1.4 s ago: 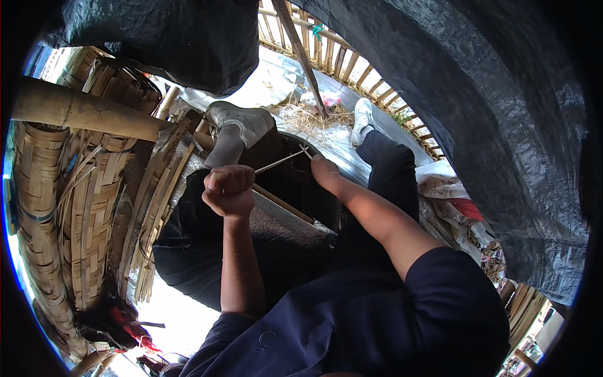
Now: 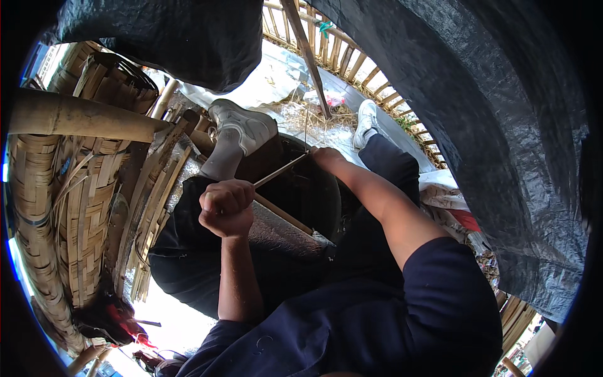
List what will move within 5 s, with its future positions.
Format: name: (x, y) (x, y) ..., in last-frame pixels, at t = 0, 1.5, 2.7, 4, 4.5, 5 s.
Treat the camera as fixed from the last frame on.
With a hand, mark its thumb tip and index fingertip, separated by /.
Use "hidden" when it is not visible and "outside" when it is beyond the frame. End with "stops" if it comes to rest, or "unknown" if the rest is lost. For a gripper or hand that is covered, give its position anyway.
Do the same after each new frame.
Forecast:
small knife: (310, 153) (312, 152) (323, 153) (264, 176) (298, 157) (258, 177)
left hand: (202, 204)/(227, 212) (199, 208)/(224, 215) (205, 200)/(229, 213) (206, 213)/(232, 217) (204, 204)/(230, 210) (190, 196)/(214, 206)
right hand: (318, 156)/(318, 153) (323, 160)/(320, 154) (332, 164)/(330, 157) (280, 196)/(281, 189) (306, 167)/(304, 155) (268, 193)/(275, 192)

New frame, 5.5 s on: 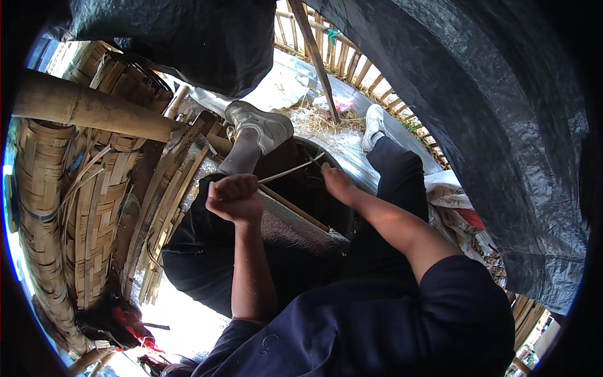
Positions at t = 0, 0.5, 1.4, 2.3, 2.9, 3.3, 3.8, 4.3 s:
small knife: (316, 162) (278, 172) (295, 169) (295, 166) (294, 172) (333, 158) (334, 164) (340, 159)
left hand: (205, 186)/(229, 198) (220, 191)/(242, 201) (207, 185)/(230, 197) (210, 188)/(235, 197) (210, 183)/(231, 196) (204, 186)/(227, 198) (222, 181)/(253, 178) (257, 202)/(265, 191)
right hand: (327, 173)/(326, 169) (289, 188)/(295, 188) (307, 176)/(311, 174) (307, 176)/(313, 174) (302, 185)/(308, 184) (338, 170)/(340, 168) (339, 170)/(343, 176) (346, 165)/(349, 175)

